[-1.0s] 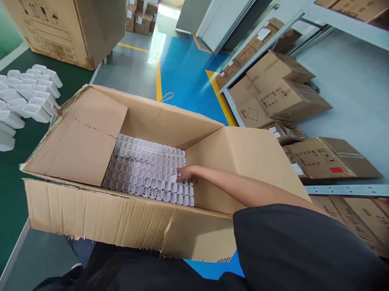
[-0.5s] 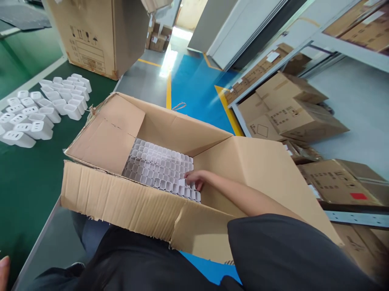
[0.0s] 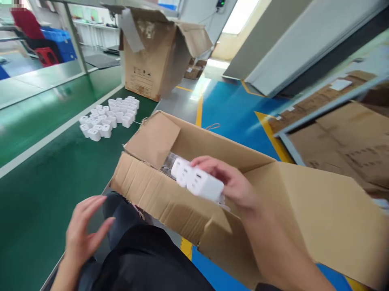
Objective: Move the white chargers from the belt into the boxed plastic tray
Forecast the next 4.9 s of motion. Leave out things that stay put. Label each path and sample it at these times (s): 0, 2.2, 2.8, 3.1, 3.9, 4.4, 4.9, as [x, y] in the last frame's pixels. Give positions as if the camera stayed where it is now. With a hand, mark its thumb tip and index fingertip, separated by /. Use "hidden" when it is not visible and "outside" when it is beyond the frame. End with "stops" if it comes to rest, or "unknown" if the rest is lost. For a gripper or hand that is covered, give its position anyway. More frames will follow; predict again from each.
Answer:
bunch of three white chargers: [196, 179] hidden hidden hidden outside stops
bunch of four white chargers: hidden hidden hidden hidden [89, 239] outside outside
left hand: [116, 221]/[109, 201] [172, 191]/[174, 177] [176, 192]/[174, 182] [176, 190]/[175, 180] [94, 261]/[73, 232] outside outside
right hand: [201, 180]/[194, 169] [206, 198]/[187, 190] [194, 199]/[179, 195] [200, 192]/[181, 181] [69, 239]/[58, 222] outside/[6, 290] [111, 190]/[110, 180]

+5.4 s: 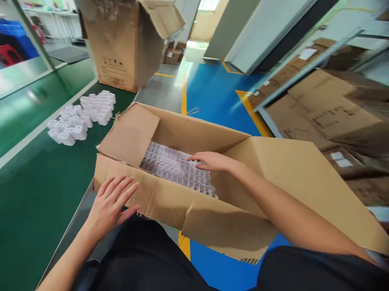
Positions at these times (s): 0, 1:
left hand: [138, 201]/[139, 183] [157, 192]/[158, 180]
right hand: [198, 167]/[188, 162] [206, 193]/[204, 187]

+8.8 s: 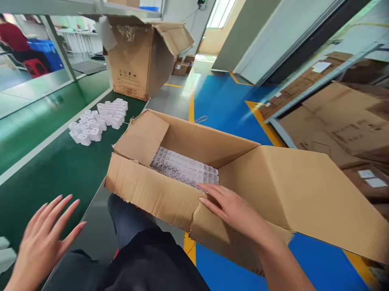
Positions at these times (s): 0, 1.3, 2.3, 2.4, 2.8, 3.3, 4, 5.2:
bunch of five white chargers: hidden [191, 199] [105, 205] [89, 206] outside outside outside outside
left hand: [84, 225]/[80, 202] [166, 189]/[163, 178] [110, 235]/[68, 221] [75, 269]/[4, 281] outside outside outside outside
right hand: [202, 199]/[195, 187] [194, 206]/[179, 200] unknown

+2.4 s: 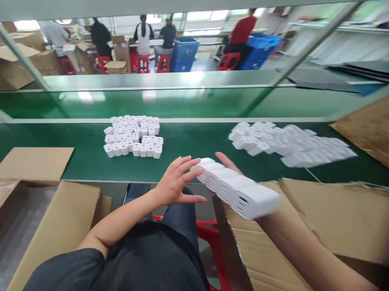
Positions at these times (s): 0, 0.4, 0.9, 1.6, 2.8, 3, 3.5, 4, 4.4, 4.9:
bunch of five white chargers: [234, 188] [135, 169] [146, 165] [139, 159] stops
left hand: [208, 206]/[205, 170] [141, 181]/[143, 159] [152, 174]/[153, 159] [138, 167]/[135, 152] [132, 164]/[128, 149] [133, 165]/[130, 150] [133, 165]/[130, 150] [131, 167]/[127, 152] [129, 167]/[125, 153] [127, 167]/[124, 153]
right hand: [205, 173]/[199, 154] [140, 168]/[132, 166] [156, 167]/[155, 162] [160, 169]/[163, 158] [154, 169]/[155, 157] [154, 169]/[155, 157] [154, 169]/[155, 156] [155, 170]/[151, 159] [156, 166]/[162, 163] [151, 167]/[151, 157]

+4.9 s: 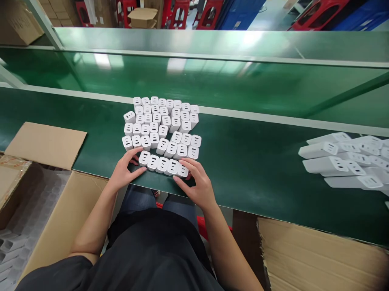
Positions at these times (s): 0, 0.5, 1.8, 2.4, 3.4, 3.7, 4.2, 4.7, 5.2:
bunch of four white chargers: [177, 150] [177, 150] [181, 151] [166, 154] [151, 164] [159, 166] [148, 164] [146, 165] [144, 166]
bunch of five white chargers: [163, 165] [178, 170] [193, 174] stops
short row of white chargers: [137, 142] [137, 142] [137, 142] [137, 142] [137, 142] [137, 142] [112, 149] [113, 152] [115, 153]
left hand: [145, 168]/[143, 149] [158, 175]/[160, 161] [178, 155]/[181, 150] [153, 149]/[158, 154] [135, 156]/[146, 148] [138, 167]/[146, 159] [123, 157]/[121, 146] [115, 158]/[111, 147] [117, 167]/[111, 153]
right hand: [177, 176]/[179, 163] [191, 179]/[193, 167] [193, 155]/[196, 147] [173, 155]/[169, 148] [147, 179]/[142, 165] [157, 181]/[153, 167] [150, 178]/[148, 164] [125, 160]/[124, 152] [113, 163]/[121, 150]

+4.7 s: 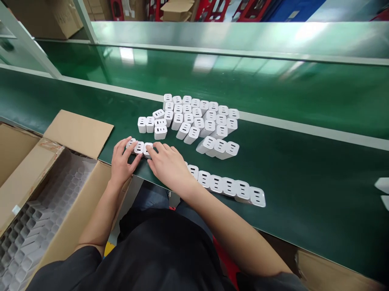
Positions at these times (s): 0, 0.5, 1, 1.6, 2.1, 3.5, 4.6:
short row of white chargers: [139, 148] [142, 149] [139, 156] [143, 156] stops
left hand: [140, 154]/[138, 143] [141, 163]/[138, 149] [140, 169]/[122, 135] [150, 170]/[129, 140] [144, 167]/[144, 141] [140, 167]/[142, 144] [179, 174]/[184, 157]
right hand: [151, 158]/[149, 149] [138, 159]/[146, 147] [145, 165]/[132, 153] [157, 165]/[154, 146] [152, 167]/[153, 152] [154, 166]/[153, 153] [189, 179]/[192, 160]

